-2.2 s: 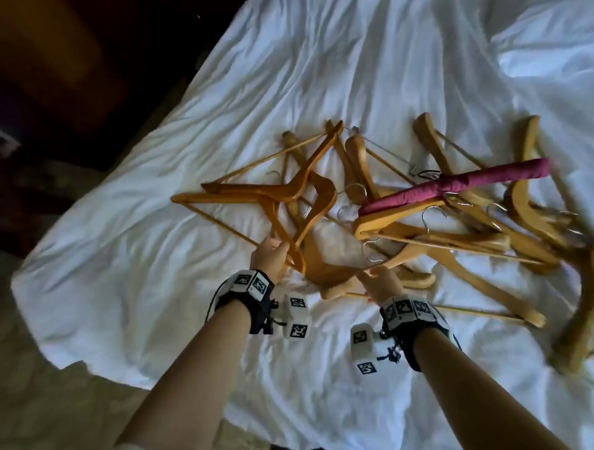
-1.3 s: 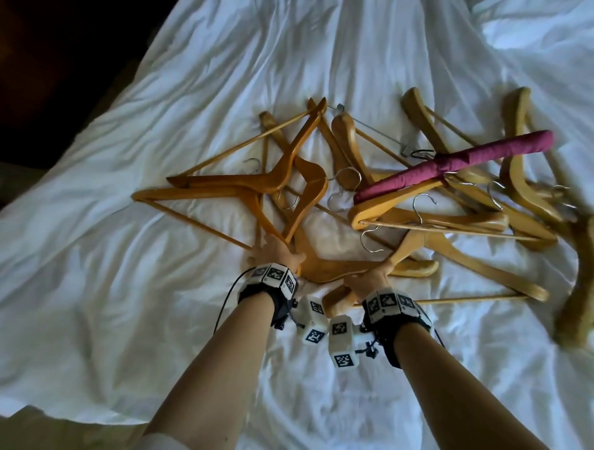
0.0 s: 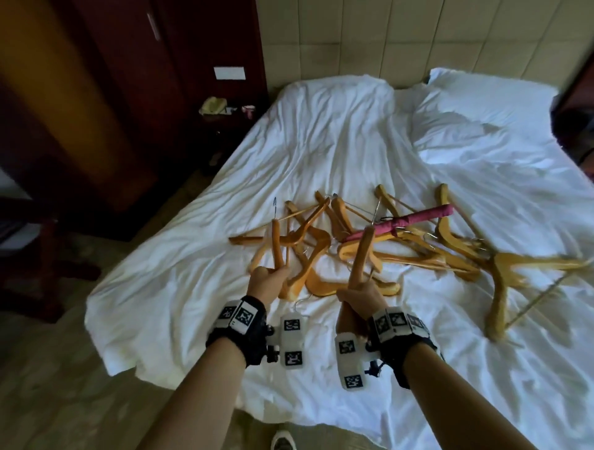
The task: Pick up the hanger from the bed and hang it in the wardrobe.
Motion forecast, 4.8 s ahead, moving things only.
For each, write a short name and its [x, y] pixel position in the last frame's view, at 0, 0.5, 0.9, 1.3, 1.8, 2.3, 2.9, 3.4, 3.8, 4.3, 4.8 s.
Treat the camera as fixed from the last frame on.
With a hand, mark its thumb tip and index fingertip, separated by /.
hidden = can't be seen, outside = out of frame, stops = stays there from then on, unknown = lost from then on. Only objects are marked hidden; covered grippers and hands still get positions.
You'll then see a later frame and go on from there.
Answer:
slim orange wooden hanger: [277, 237] [153, 195] outside outside hidden hidden hidden hidden hidden hidden hidden
wide-shouldered wooden hanger: [365, 243] [259, 197] outside outside hidden hidden hidden hidden hidden hidden hidden
left hand: [287, 273]/[287, 285] [192, 273]/[188, 273] outside outside unknown
right hand: [338, 293]/[344, 297] [256, 285]/[265, 273] [11, 303]/[27, 296] outside outside unknown

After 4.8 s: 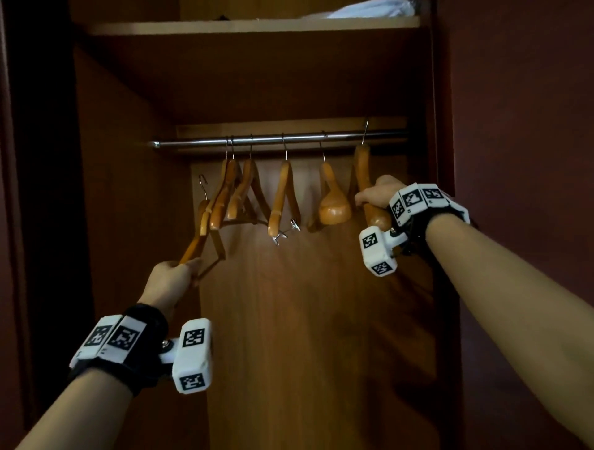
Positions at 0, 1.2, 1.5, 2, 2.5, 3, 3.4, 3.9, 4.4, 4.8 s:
slim orange wooden hanger: [202, 221] [184, 229] [161, 237] [129, 225] [166, 184] [187, 163] [203, 174] [204, 182] [184, 237] [184, 237]
wide-shouldered wooden hanger: [362, 165] [354, 173] [350, 177] stops
left hand: [198, 257]/[198, 274] [189, 271]/[191, 282] [181, 274]/[181, 287] [167, 262]/[166, 275] [180, 214]/[179, 223] [188, 190]/[187, 201] [204, 193]/[202, 204] [201, 210]/[202, 220] [204, 303]/[214, 299] [329, 372]/[342, 386]
right hand: [354, 203]/[369, 199] [351, 195]/[365, 197] [353, 201]/[361, 190] [299, 233]/[309, 249] [287, 274]/[293, 291] [280, 263]/[281, 275] [292, 248]/[292, 260] [297, 252]/[296, 263] [300, 286]/[298, 299] [394, 382]/[391, 406]

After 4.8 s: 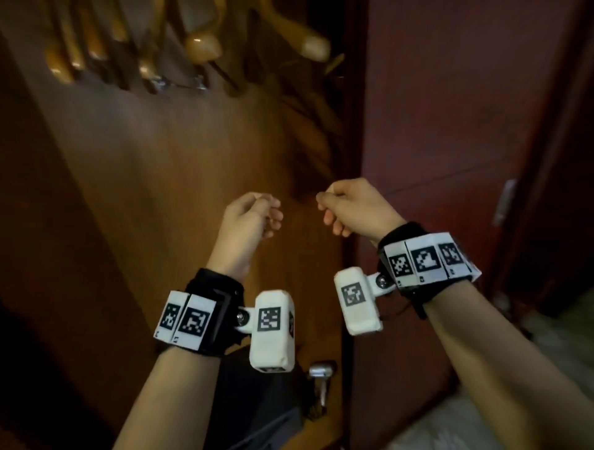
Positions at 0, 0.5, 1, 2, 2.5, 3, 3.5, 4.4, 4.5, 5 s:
left hand: [266, 198]/[279, 205] outside unknown
right hand: [318, 195]/[317, 210] outside unknown

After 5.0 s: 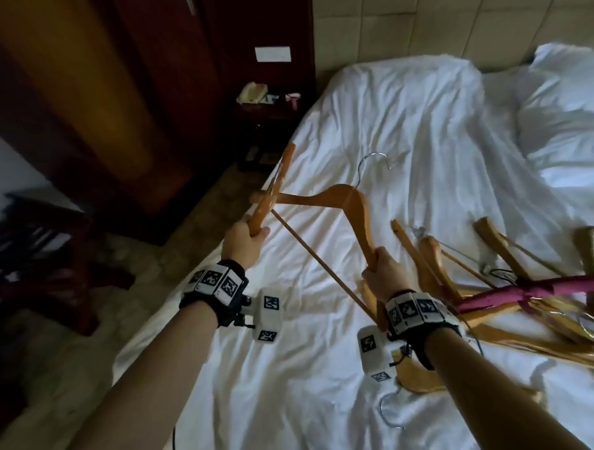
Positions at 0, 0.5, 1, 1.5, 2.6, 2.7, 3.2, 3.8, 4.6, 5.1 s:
slim orange wooden hanger: [269, 197] outside hidden hidden hidden hidden hidden hidden hidden hidden
thick wooden hanger with bar: [349, 199] [68, 168] hidden hidden hidden hidden hidden hidden hidden hidden
left hand: [268, 228]/[261, 229] outside unknown
right hand: [370, 270]/[369, 263] [177, 228]/[176, 219] outside unknown

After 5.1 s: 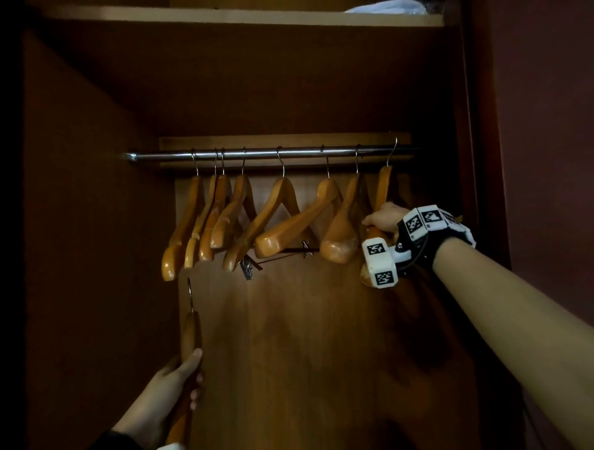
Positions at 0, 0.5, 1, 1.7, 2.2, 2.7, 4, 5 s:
slim orange wooden hanger: [191, 332] [192, 332] [199, 331] [204, 331] [105, 349] [46, 397] [165, 334] [225, 205]
thick wooden hanger with bar: [382, 186] [380, 191] [374, 195] stops
left hand: [200, 346]/[200, 369] [201, 349]/[201, 372] [213, 347]/[212, 367] [226, 335]/[227, 351] [150, 345]/[159, 356] [74, 375]/[93, 370] [125, 345]/[142, 334] [157, 311]/[175, 303]
right hand: [363, 220]/[381, 215] [366, 227]/[375, 226] [356, 226]/[366, 229] [275, 341]/[286, 346] outside outside [169, 407]/[181, 401] [205, 231]/[217, 241]

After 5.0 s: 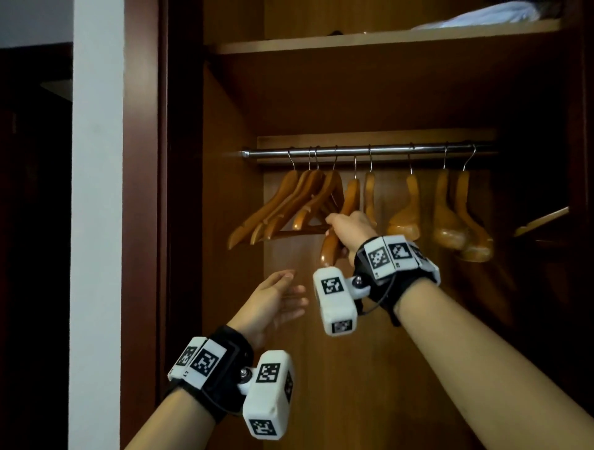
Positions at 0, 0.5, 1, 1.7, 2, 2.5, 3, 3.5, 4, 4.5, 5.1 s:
slim orange wooden hanger: [352, 195] [350, 167] [354, 185] [361, 198] [361, 198] hidden hidden hidden hidden hidden hidden
left hand: [291, 274]/[299, 271] [288, 268]/[292, 265] [290, 266]/[296, 265] [321, 305]/[336, 311] [377, 382]/[392, 399] outside unknown
right hand: [328, 215]/[331, 224] [336, 174]/[337, 186] [347, 204]/[351, 210] [386, 270]/[386, 272] [459, 345]/[452, 365] unknown

